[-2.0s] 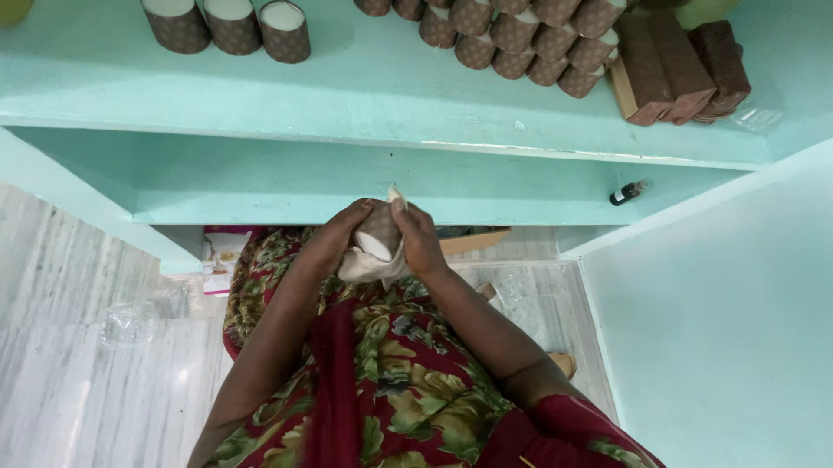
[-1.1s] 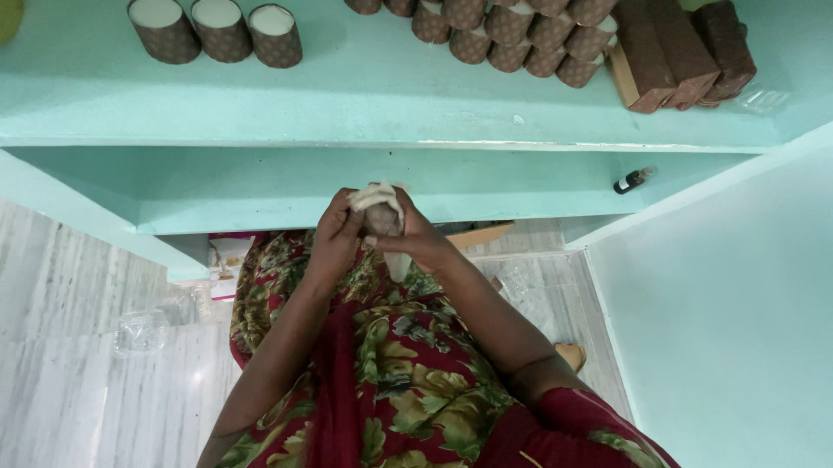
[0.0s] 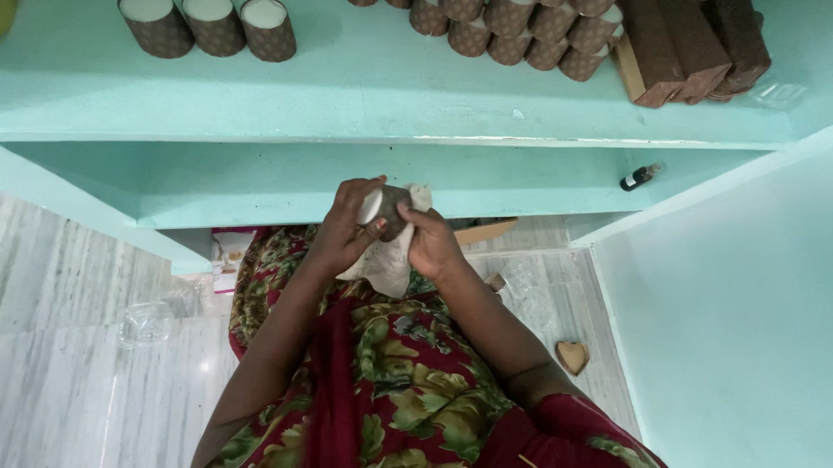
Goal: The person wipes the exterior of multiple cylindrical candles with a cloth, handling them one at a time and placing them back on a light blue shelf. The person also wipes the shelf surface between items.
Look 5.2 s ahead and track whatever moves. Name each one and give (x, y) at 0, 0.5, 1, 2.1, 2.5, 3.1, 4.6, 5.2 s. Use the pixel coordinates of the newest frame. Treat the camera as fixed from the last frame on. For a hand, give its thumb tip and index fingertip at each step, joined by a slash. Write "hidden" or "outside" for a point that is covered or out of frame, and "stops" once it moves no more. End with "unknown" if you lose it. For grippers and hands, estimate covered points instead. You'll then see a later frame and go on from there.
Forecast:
cream floral cloth: (388, 260) (454, 198) (456, 159) (454, 175) (455, 172) (454, 172) (380, 278) (376, 273)
brown patterned cylindrical candle: (385, 211) (345, 162) (338, 45) (328, 36) stops
brown patterned cylindrical candle: hidden hidden outside outside outside (379, 182) (360, 244) (345, 259)
left hand: (378, 219)/(377, 181) (349, 162)/(328, 122) (357, 60)/(333, 7) outside outside (373, 190)/(358, 156) (350, 235)/(350, 210) (332, 228)/(353, 231)
right hand: (401, 207)/(389, 200) (476, 129)/(472, 118) (475, 120)/(488, 102) (473, 125)/(483, 106) (470, 130)/(480, 108) (478, 117)/(494, 100) (392, 235)/(370, 212) (353, 284)/(357, 274)

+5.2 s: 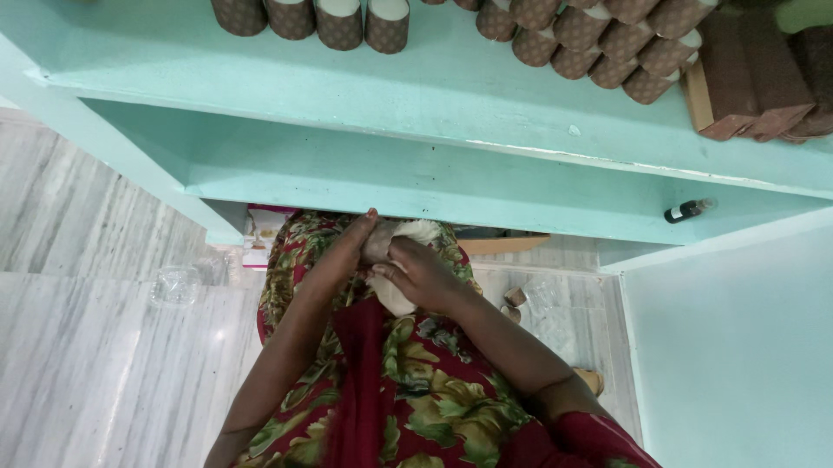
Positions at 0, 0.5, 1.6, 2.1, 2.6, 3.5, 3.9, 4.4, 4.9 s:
cream floral cloth: (406, 260) (430, 247) (415, 214) (432, 241) (431, 246) (421, 236) (467, 180) (453, 157) (453, 152)
brown patterned cylindrical candle: (381, 242) (433, 249) (396, 220) (393, 240) (417, 224) (364, 192) (236, 64) outside outside
left hand: (371, 209)/(388, 215) (412, 242)/(408, 237) (405, 240)/(416, 222) (374, 195)/(389, 203) (411, 217)/(415, 195) (355, 183)/(353, 173) (258, 81)/(188, 28) outside outside
right hand: (383, 267)/(387, 258) (465, 196)/(445, 198) (400, 244)/(407, 198) (439, 224)/(431, 225) (414, 251)/(407, 230) (437, 221)/(430, 219) (496, 105)/(506, 105) (488, 115)/(504, 102) (488, 114)/(503, 103)

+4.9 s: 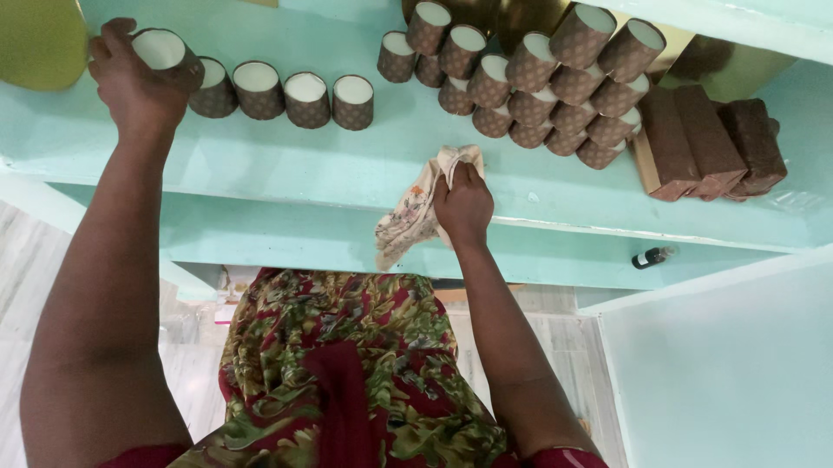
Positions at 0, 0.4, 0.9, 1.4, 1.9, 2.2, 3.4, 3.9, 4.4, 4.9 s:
cream floral cloth: (414, 212) (413, 216) (414, 213) (417, 216) (416, 215) (417, 213) (423, 213) (342, 306) (368, 296) (395, 268)
brown patterned cylindrical candle: (168, 62) (132, 61) (151, 73) (162, 81) stops
brown patterned cylindrical candle: (582, 35) (582, 35) (582, 35) (582, 35) (582, 35) (582, 35) (354, 224) (355, 257) (358, 269) (363, 255)
left hand: (185, 82)/(129, 29) (145, 75)/(87, 38) (173, 93)/(122, 47) (171, 110)/(125, 64) (343, 102)/(321, 48) (499, 93)/(502, 24) (340, 206)/(348, 192) (338, 230)/(360, 238) (342, 238)/(359, 242) (348, 242)/(353, 249)
right hand: (443, 177)/(456, 167) (443, 175)/(456, 168) (443, 173)/(456, 166) (448, 174)/(460, 167) (445, 177)/(457, 166) (442, 182)/(455, 171) (431, 208)/(427, 193) (344, 283)/(348, 267) (375, 246)/(364, 251) (433, 223)/(419, 218)

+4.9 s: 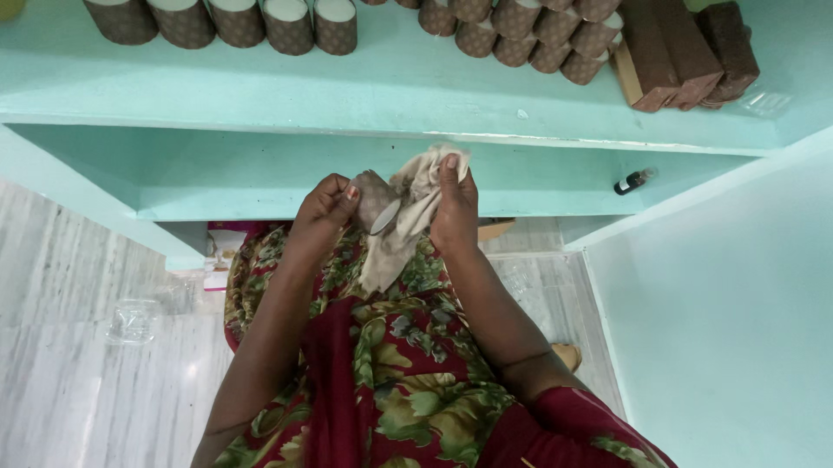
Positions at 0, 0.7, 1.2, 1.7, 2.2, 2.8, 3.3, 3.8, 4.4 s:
cream floral cloth: (407, 214) (385, 192) (384, 234) (387, 238) (381, 234) (420, 136) (414, 151) (418, 145) (424, 139)
brown patterned cylindrical candle: (374, 203) (360, 195) (332, 214) (374, 198) (356, 196) (108, 12) outside outside outside
left hand: (355, 192)/(361, 199) (368, 200)/(371, 189) (311, 169)/(327, 177) (354, 191)/(367, 173) (330, 174)/(344, 179) (137, 40)/outside outside (351, 28)/outside outside
right hand: (446, 162)/(428, 160) (361, 226)/(363, 187) (394, 191)/(387, 182) (376, 222)/(371, 207) (366, 235)/(363, 221) (425, 118)/(427, 110) (424, 121)/(429, 113) (420, 125)/(426, 112) (419, 131)/(427, 134)

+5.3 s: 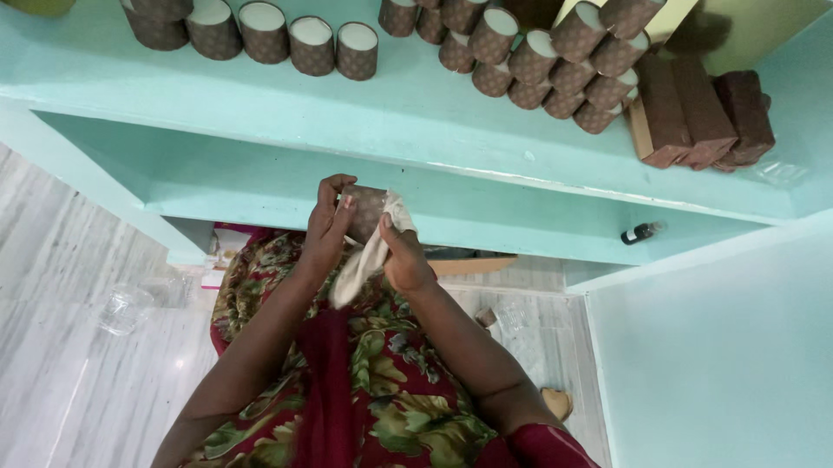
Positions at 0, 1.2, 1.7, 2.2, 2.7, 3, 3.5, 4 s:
cream floral cloth: (370, 254) (398, 260) (393, 242) (401, 233) (393, 255) (393, 246) (376, 258) (382, 267)
brown patterned cylindrical candle: (366, 213) (379, 232) (376, 226) (360, 212) (365, 232) (370, 225) (361, 231) (368, 225)
left hand: (346, 193)/(353, 179) (359, 219)/(363, 226) (364, 217)/(372, 217) (362, 224)/(372, 217) (324, 195)/(354, 188) (350, 206)/(366, 192) (342, 210)/(352, 203) (349, 218)/(362, 203)
right hand: (380, 220)/(367, 208) (440, 198)/(423, 197) (364, 246)/(370, 223) (381, 234)/(398, 195) (389, 220)/(382, 206) (370, 246)/(376, 222) (357, 261)/(360, 231) (361, 258)/(367, 233)

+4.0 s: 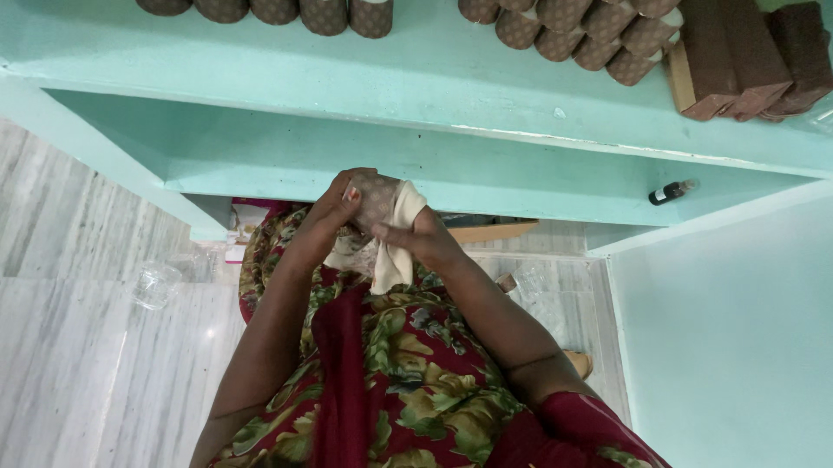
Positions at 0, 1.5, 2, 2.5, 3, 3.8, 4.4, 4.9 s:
cream floral cloth: (393, 244) (452, 137) (450, 135) (461, 133) (445, 149) (387, 235) (400, 254) (411, 188)
brown patterned cylindrical candle: (375, 202) outside outside stops
brown patterned cylindrical candle: outside outside outside outside (411, 83) (385, 186) (413, 210) (383, 196)
left hand: (355, 196)/(368, 179) outside outside (550, 14)/outside (403, 69)/(413, 46) (356, 162)/(374, 166) (387, 194)/(386, 202) (381, 182)/(392, 178)
right hand: (370, 236)/(374, 210) (462, 106)/(477, 107) (460, 107)/(475, 105) (465, 111)/(480, 102) (456, 123)/(464, 110) (377, 205)/(377, 183) (450, 159)/(430, 162) (380, 230)/(382, 197)

